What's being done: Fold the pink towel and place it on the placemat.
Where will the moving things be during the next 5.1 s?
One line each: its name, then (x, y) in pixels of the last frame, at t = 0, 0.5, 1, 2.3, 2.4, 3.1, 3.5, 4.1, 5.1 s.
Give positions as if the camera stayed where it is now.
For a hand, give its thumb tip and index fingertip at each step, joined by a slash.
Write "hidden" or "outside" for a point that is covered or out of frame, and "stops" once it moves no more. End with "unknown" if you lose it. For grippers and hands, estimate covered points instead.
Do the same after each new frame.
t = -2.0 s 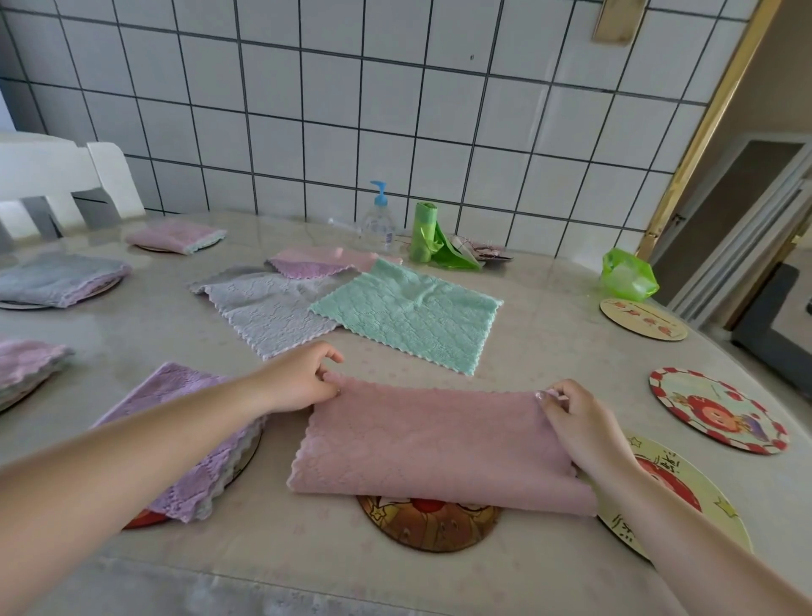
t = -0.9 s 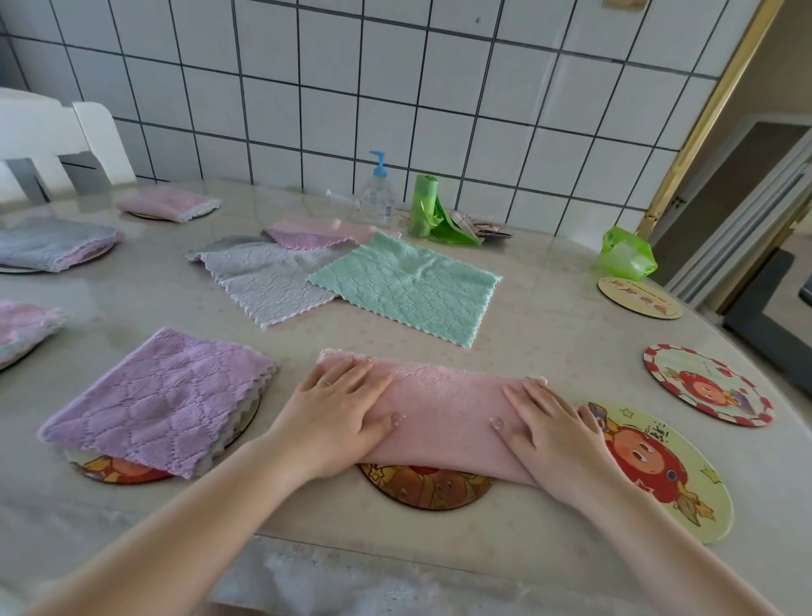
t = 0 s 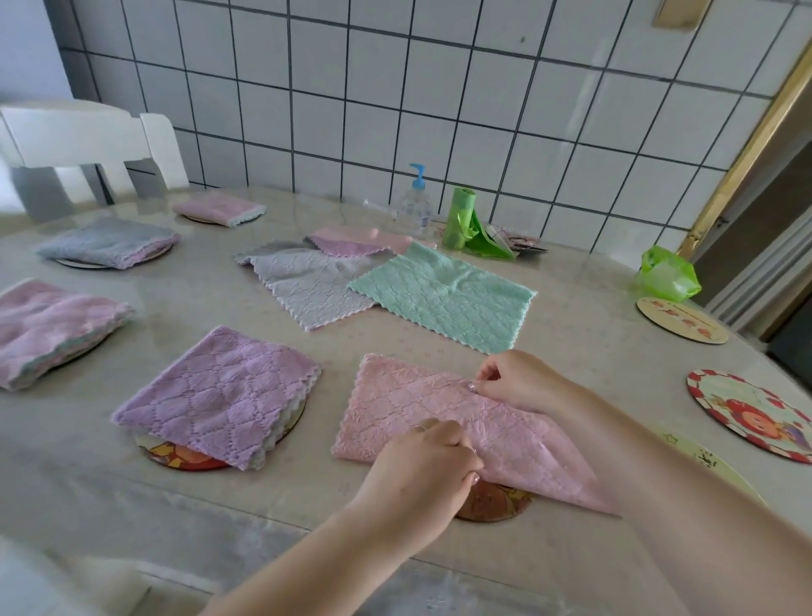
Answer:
pink towel with green back: (469, 425) (500, 413) (490, 405) (480, 450) (478, 456) (481, 378) (470, 376) stops
left hand: (471, 474)/(482, 478) (438, 435)/(457, 431) (431, 368)/(433, 380) (417, 475)/(452, 453) (408, 489)/(447, 459) (446, 346)/(450, 362) (434, 340)/(439, 315) (443, 351)/(435, 326) (445, 345)/(429, 314)
right hand: (469, 385)/(477, 391) (512, 349)/(504, 333) (539, 383)/(517, 325) (552, 483)/(513, 467) (565, 492)/(508, 463) (522, 368)/(521, 392) (499, 355)/(509, 349) (501, 362)/(500, 380) (516, 349)/(513, 346)

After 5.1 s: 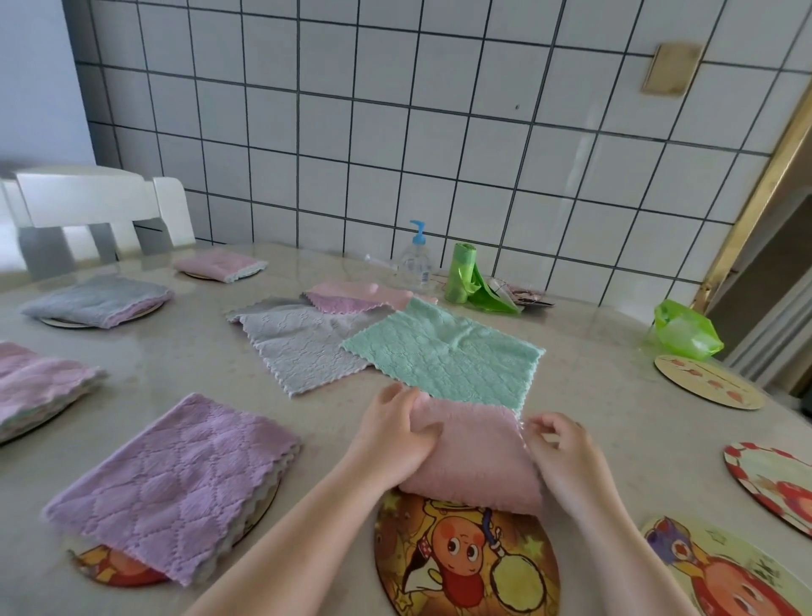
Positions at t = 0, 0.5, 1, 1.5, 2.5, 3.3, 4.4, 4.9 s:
pink towel with green back: (472, 455) (464, 462) (470, 459) (468, 456) (467, 515) (466, 536) (449, 524) (449, 524)
pink towel with green back: (450, 353) (450, 353) (450, 353) (450, 353) (450, 353) (450, 353) (446, 343) (463, 328)
left hand: (442, 417)/(424, 379) (461, 447)/(449, 404) (436, 425)/(425, 385) (428, 431)/(437, 413) (423, 489)/(435, 467) (449, 531)/(430, 451) (388, 379)/(395, 375) (385, 316)/(391, 316)
right hand: (523, 421)/(519, 416) (467, 444)/(479, 409) (522, 442)/(520, 421) (501, 447)/(497, 420) (534, 515)/(532, 496) (501, 549)/(496, 467) (494, 421)/(484, 403) (534, 353)/(525, 340)

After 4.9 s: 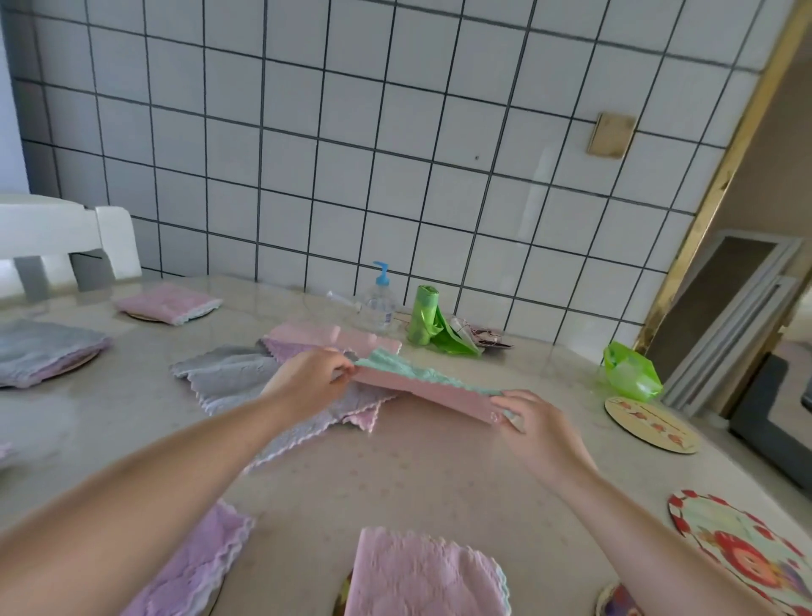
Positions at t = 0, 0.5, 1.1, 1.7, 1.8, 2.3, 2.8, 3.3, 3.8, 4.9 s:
pink towel with green back: (425, 385) (442, 390) (484, 316) (495, 488) (491, 501) (478, 482) (478, 474) (473, 473) stops
left hand: (346, 373)/(352, 371) (344, 285)/(365, 291) (383, 225)/(384, 195) (384, 432)/(374, 444) (385, 449)/(380, 457) (393, 420)/(390, 387) (398, 412)/(390, 375) (440, 417)/(445, 393) (450, 461)/(444, 426) (454, 492)/(473, 495)
right hand: (495, 415)/(486, 400) (567, 321)/(558, 308) (634, 262)/(626, 259) (617, 482)/(614, 500) (606, 499)/(605, 515) (577, 455)/(575, 478) (567, 444)/(569, 465) (517, 437)/(518, 419) (498, 477)/(509, 447) (490, 441)/(473, 445)

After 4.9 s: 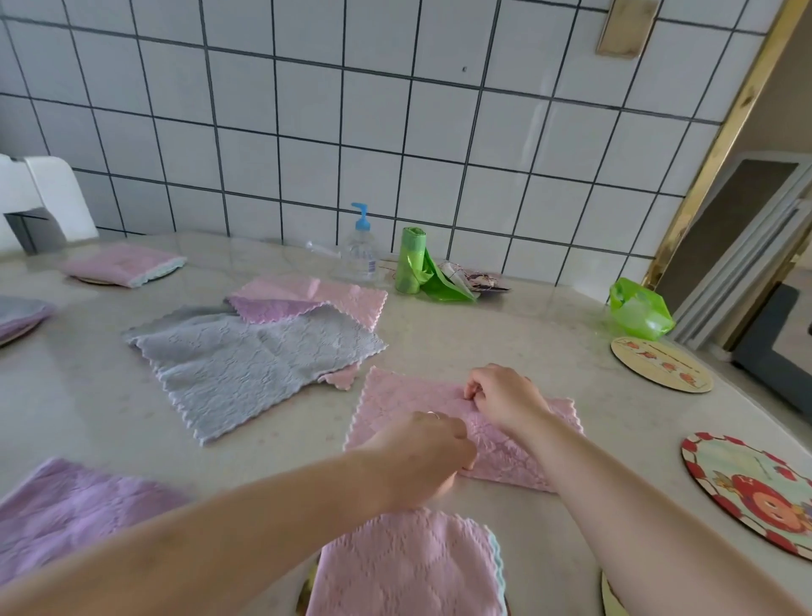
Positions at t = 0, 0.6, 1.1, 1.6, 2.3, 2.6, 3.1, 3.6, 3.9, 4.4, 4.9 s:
left hand: (443, 452)/(465, 454) (398, 375)/(416, 382) (386, 424)/(419, 431) (407, 418)/(421, 422) (415, 417)/(419, 383) (423, 412)/(434, 390) (432, 421)/(433, 412) (427, 403)/(429, 388) (463, 416)/(465, 389) (410, 394)/(405, 353) (438, 409)/(436, 364)
right hand: (484, 393)/(465, 398) (510, 409)/(498, 408) (529, 453)/(506, 448) (537, 455)/(514, 452) (520, 426)/(520, 444) (520, 430)/(515, 404) (509, 442)/(507, 411) (521, 425)/(517, 392) (469, 413)/(466, 387) (543, 434)/(543, 412) (527, 431)/(517, 407)

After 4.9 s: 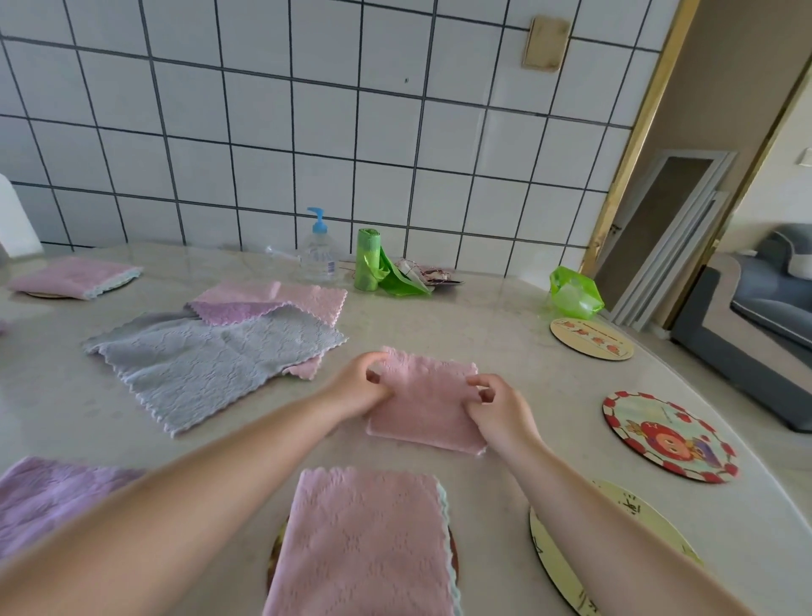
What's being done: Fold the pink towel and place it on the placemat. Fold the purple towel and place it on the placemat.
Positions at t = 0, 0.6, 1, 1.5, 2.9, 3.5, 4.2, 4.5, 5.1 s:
pink towel with green back: (426, 401) (595, 504) (618, 547) (623, 548) (610, 493) stops
purple towel with grey back: (206, 359) (206, 359) (206, 359) (206, 359) (206, 359) (210, 352) (246, 293) (299, 270) (343, 186)
left hand: (393, 387)/(391, 350) (545, 491)/(557, 460) (565, 535)/(581, 503) (589, 519)/(564, 459) (170, 425)/(176, 438) (132, 421)/(169, 397) (129, 295)/(159, 272) (143, 185)/(159, 183) (206, 102)/(215, 102)
right hand: (470, 400)/(463, 381) (653, 500)/(634, 469) (697, 546)/(668, 511) (706, 529)/(679, 490) (242, 440)/(234, 427) (188, 427)/(178, 407) (328, 252)/(310, 232) (422, 177)/(428, 156) (485, 142)/(483, 144)

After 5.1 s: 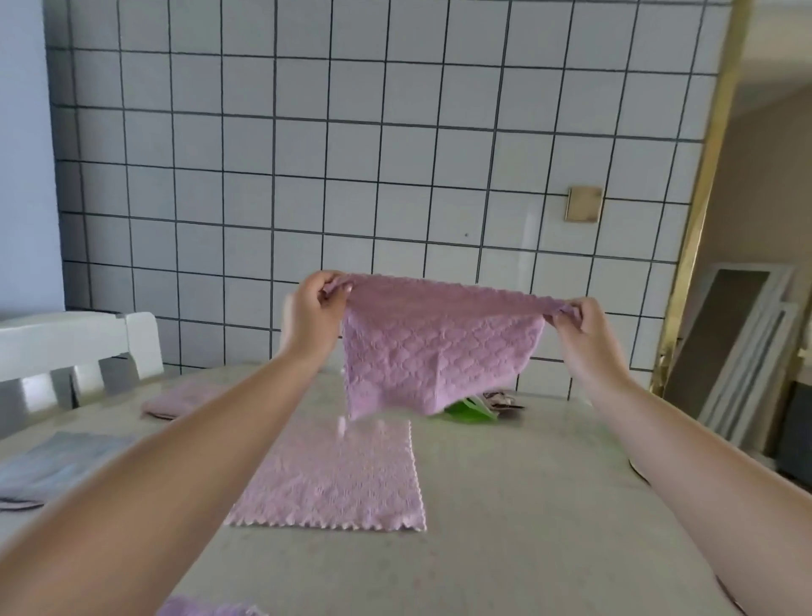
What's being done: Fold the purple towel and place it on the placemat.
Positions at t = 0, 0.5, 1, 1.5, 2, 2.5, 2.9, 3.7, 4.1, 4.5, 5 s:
purple towel with grey back: (438, 343) (418, 520) (424, 513) (417, 512) (420, 508) (421, 507) (416, 504) (422, 508) (421, 483) (434, 476) (428, 464)
left hand: (343, 289)/(349, 287) (328, 507)/(300, 525) (336, 468)/(339, 457) (339, 463)/(328, 460) (340, 471)/(347, 454) (381, 463)/(385, 434) (406, 517)/(388, 474) (406, 532)/(417, 532) (401, 485)/(408, 488) (373, 441)/(379, 447) (385, 432)/(394, 407)
right hand: (557, 309)/(555, 310) (542, 557)/(546, 561) (518, 488)/(530, 513) (500, 478)/(501, 479) (502, 492)/(490, 476) (463, 462)/(464, 437) (427, 505)/(443, 478) (413, 478)/(418, 481) (423, 448)/(431, 453) (454, 449)/(429, 438) (454, 435)/(441, 413)

